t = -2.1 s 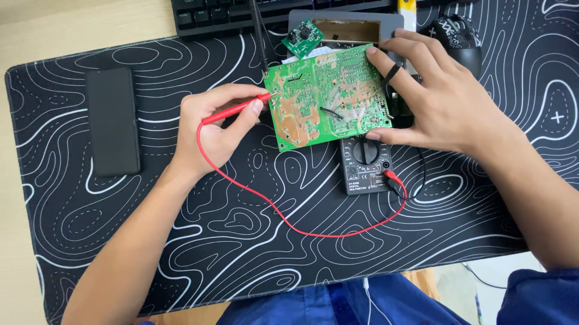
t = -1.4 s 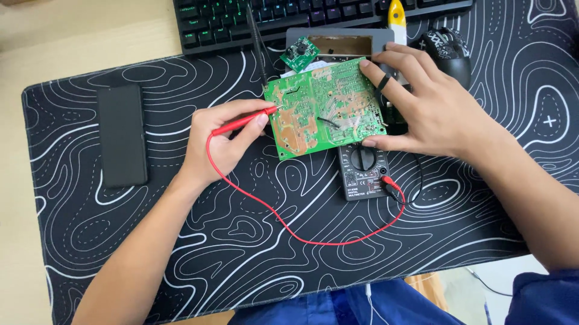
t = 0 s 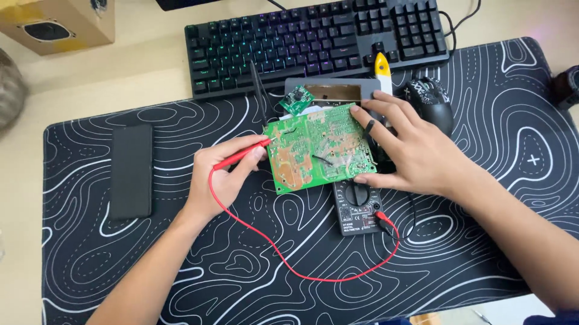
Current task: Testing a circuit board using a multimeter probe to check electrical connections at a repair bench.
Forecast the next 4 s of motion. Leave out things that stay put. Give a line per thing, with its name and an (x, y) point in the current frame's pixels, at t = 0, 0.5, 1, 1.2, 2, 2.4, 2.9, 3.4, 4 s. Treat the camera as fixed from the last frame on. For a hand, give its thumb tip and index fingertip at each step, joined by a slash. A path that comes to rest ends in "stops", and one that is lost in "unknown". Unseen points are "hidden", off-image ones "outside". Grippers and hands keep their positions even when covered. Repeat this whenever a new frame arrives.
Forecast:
red multimeter probe: (242, 154) (251, 161) (253, 158) (251, 158) (261, 162) (267, 166) (268, 166) (262, 165) (247, 163)
left hand: (260, 152)/(268, 139) (270, 159)/(276, 146) (270, 153)/(275, 141) (269, 152)/(275, 140) (274, 152)/(277, 143) (277, 151)/(277, 147) (278, 151)/(277, 147) (275, 156)/(277, 145) (265, 158)/(271, 147)

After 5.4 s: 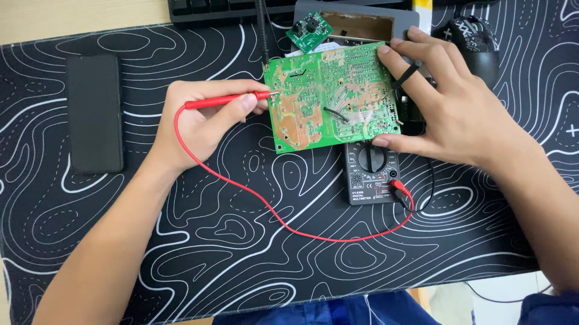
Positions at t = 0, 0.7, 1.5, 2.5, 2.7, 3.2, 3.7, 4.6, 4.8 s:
red multimeter probe: (228, 100) (227, 100) (223, 101) (238, 135) (239, 133) (241, 128) (240, 127) (240, 132) (242, 135)
left hand: (253, 100)/(267, 92) (254, 102)/(266, 92) (250, 103)/(264, 96) (258, 117)/(264, 105) (258, 116)/(263, 104) (260, 116)/(261, 104) (259, 112)/(261, 94) (262, 114)/(267, 104) (264, 114)/(267, 105)

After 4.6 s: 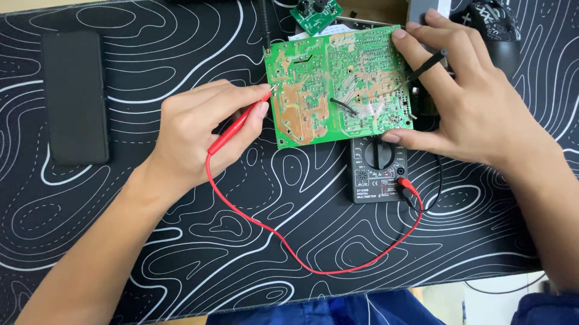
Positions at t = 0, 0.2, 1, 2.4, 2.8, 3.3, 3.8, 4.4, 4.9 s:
red multimeter probe: (239, 124) (241, 127) (245, 136) (223, 101) stops
left hand: (264, 104)/(268, 93) (265, 104)/(269, 94) (273, 115)/(274, 106) (256, 105)/(268, 90) (254, 104)/(268, 88) (256, 104)/(269, 89) (257, 102)/(270, 89) stops

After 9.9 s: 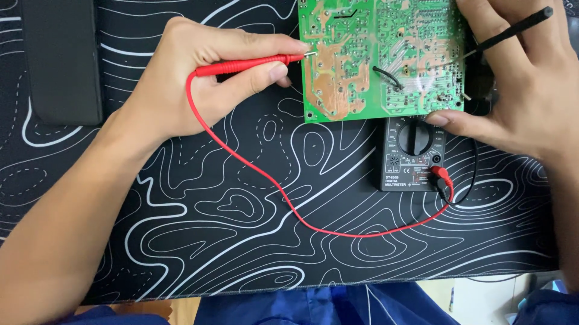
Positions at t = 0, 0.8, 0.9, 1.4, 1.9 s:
red multimeter probe: (249, 64) (254, 83) (256, 88) (282, 127) (276, 121)
left hand: (280, 70)/(300, 50) (293, 83)/(307, 59) (295, 85)/(308, 63) (312, 103)/(315, 83) (307, 95)/(309, 80)

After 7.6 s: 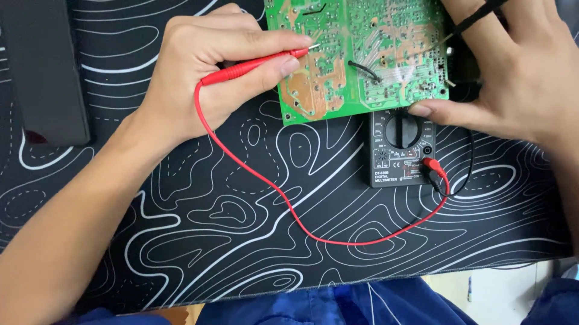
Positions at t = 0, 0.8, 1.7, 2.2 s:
red multimeter probe: (253, 65) (268, 81) (282, 85) (278, 81)
left hand: (295, 61)/(307, 46) (305, 72)/(316, 47) (313, 67)/(323, 43) (313, 59)/(322, 44)

